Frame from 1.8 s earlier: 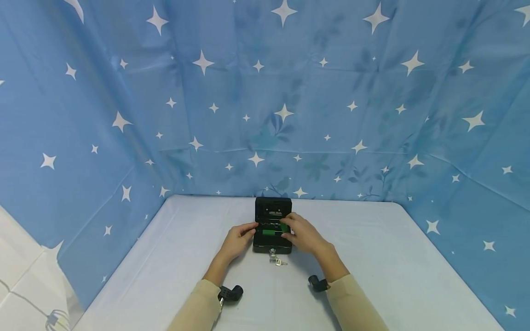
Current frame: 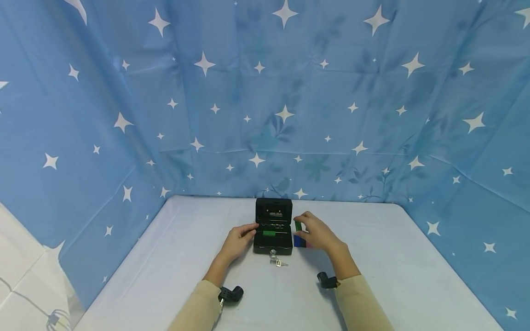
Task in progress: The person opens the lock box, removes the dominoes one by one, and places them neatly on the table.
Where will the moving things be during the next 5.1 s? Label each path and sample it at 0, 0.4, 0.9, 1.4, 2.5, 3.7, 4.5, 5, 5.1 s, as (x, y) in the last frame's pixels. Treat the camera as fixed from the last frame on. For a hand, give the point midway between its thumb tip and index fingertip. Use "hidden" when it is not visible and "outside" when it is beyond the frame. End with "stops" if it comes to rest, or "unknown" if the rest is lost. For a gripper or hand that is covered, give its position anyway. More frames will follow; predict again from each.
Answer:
green domino: (298, 225) (301, 226) (304, 226) (305, 227) (312, 231) (317, 235) (319, 237) stops
right hand: (299, 227) (302, 227) (304, 227) (307, 229) (315, 234) (318, 239) (321, 241) stops

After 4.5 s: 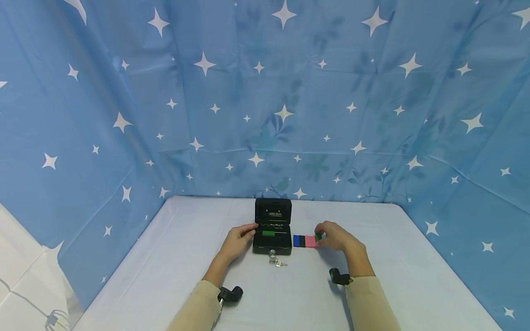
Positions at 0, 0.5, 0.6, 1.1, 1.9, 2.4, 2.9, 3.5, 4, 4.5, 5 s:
right hand: (320, 241) (321, 242) (321, 242) (321, 244) (320, 244) (320, 245) (320, 243) (314, 231) (309, 230) (300, 228) (295, 230)

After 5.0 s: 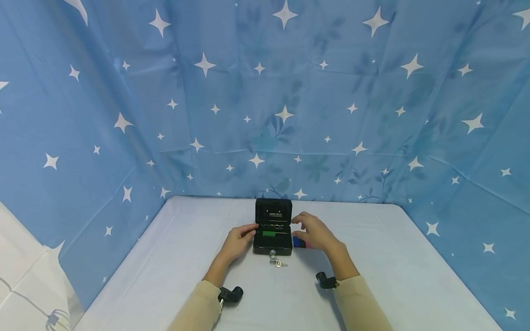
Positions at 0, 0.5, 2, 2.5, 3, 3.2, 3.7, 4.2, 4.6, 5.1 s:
right hand: (295, 230) (289, 231) (274, 231) (272, 235) stops

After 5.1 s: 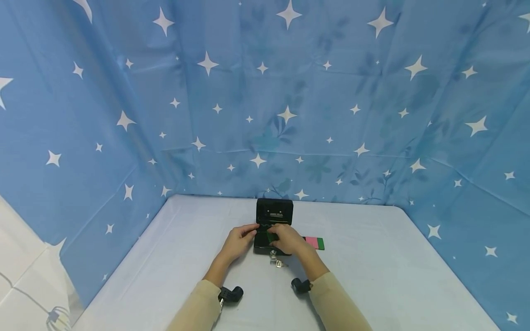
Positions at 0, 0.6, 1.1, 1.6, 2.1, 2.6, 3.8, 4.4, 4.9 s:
green domino: (272, 236) (272, 237) (272, 237) (272, 235) (273, 233) (275, 232) (283, 230) (288, 229) (293, 228)
right hand: (272, 239) (273, 241) (272, 239) (273, 236) (273, 233) (275, 232) (283, 229) (288, 230) (294, 229)

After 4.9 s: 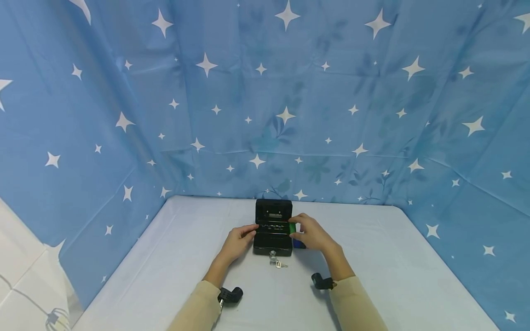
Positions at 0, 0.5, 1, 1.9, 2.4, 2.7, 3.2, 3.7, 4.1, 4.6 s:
green domino: (292, 228) (296, 229) (300, 229) (310, 233) (313, 234) (316, 235) (319, 238) (323, 240) stops
right hand: (293, 229) (297, 230) (302, 230) (312, 235) (316, 236) (318, 237) (321, 240) (325, 243) (326, 243) (328, 245)

